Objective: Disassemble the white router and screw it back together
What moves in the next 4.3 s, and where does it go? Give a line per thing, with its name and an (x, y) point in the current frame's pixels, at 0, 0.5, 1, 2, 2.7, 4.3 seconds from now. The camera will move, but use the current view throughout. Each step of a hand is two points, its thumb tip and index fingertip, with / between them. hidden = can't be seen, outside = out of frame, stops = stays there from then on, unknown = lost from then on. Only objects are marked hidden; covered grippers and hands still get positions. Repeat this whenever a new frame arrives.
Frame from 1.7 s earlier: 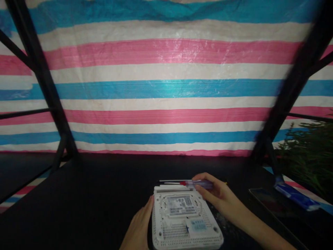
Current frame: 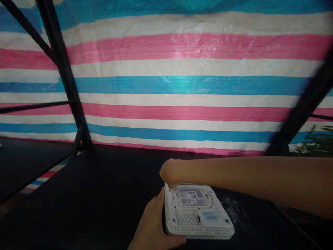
left hand: (180, 243)/(171, 186) (173, 211)/(165, 184) (173, 185)/(175, 182) (174, 183)/(172, 179) (172, 186)/(175, 182) (163, 187)/(165, 178)
right hand: (151, 178)/(153, 175) (154, 183)/(157, 180) (155, 172)/(157, 168) (171, 169)/(169, 176) (172, 176)/(171, 176) (167, 198)/(167, 190)

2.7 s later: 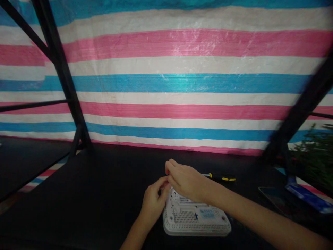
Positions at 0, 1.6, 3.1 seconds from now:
left hand: (169, 185)/(173, 181) (161, 186)/(164, 177) (166, 185)/(169, 180)
right hand: (169, 175)/(168, 176) (165, 197)/(165, 189) (175, 175)/(173, 167)

